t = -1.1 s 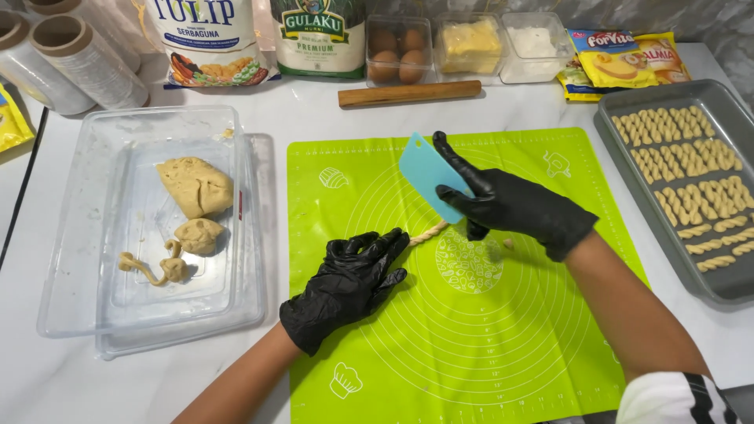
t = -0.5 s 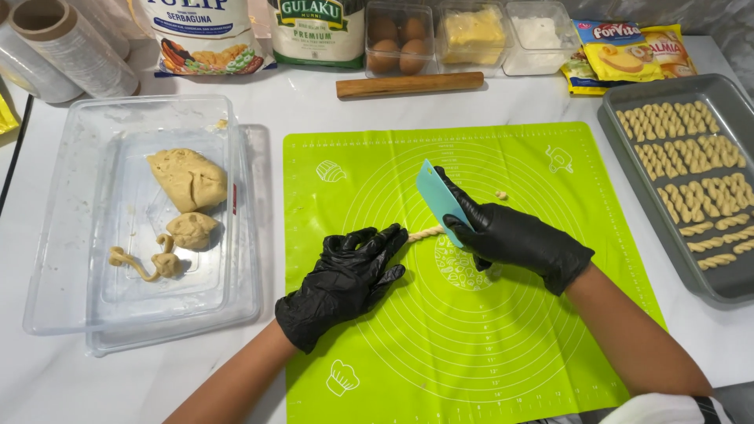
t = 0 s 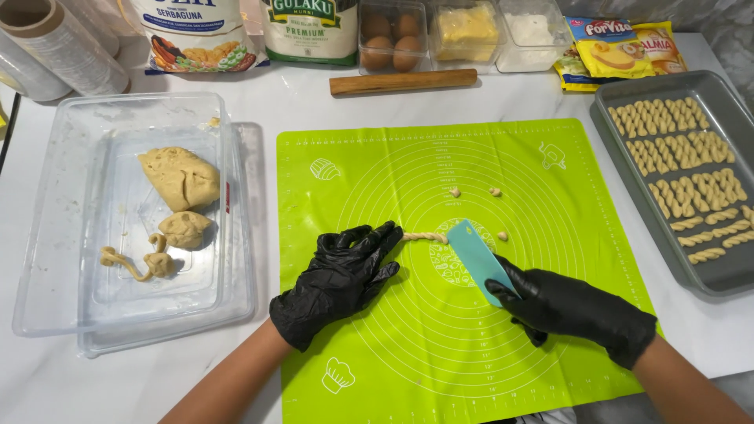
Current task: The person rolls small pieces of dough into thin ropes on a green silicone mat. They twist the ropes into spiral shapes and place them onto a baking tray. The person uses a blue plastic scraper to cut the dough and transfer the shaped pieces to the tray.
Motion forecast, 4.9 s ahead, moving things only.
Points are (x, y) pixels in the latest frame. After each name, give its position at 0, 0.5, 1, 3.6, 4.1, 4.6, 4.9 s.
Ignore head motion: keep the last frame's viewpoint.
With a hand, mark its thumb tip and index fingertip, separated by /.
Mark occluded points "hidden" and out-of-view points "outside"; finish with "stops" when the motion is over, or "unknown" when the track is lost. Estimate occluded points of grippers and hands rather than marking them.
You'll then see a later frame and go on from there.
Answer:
blue plastic scraper: (481, 261) (537, 247) stops
twisted dough rope: (423, 237) (425, 236) (422, 232) outside outside outside outside
left hand: (392, 270)/(395, 230) (393, 270)/(396, 231) (378, 280)/(398, 240) unknown
right hand: (492, 296)/(476, 273) (530, 240)/(519, 195) (479, 224)/(473, 219) outside outside outside outside

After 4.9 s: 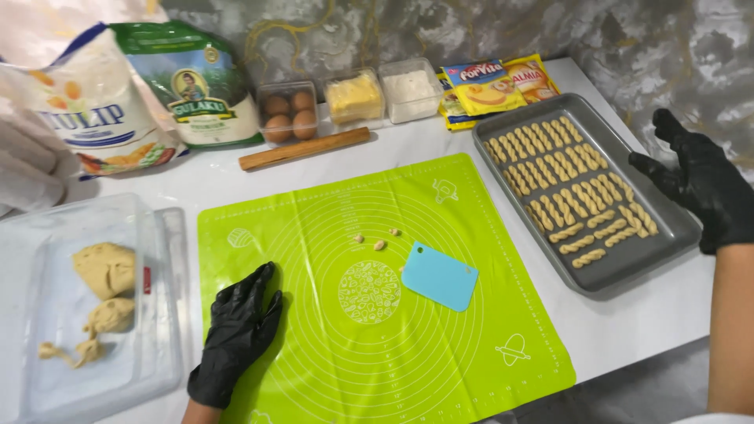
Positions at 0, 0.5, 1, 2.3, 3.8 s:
blue plastic scraper: (439, 277) (424, 274) (487, 257) stops
left hand: (277, 302)/(270, 268) (298, 330)/(292, 296) (300, 330)/(295, 297) (299, 284)/(308, 274) (337, 302)/(325, 264)
right hand: (634, 163)/(654, 115) (419, 312)/(407, 236) (428, 294)/(404, 258) (325, 288)/(289, 279) (371, 280)/(361, 233)

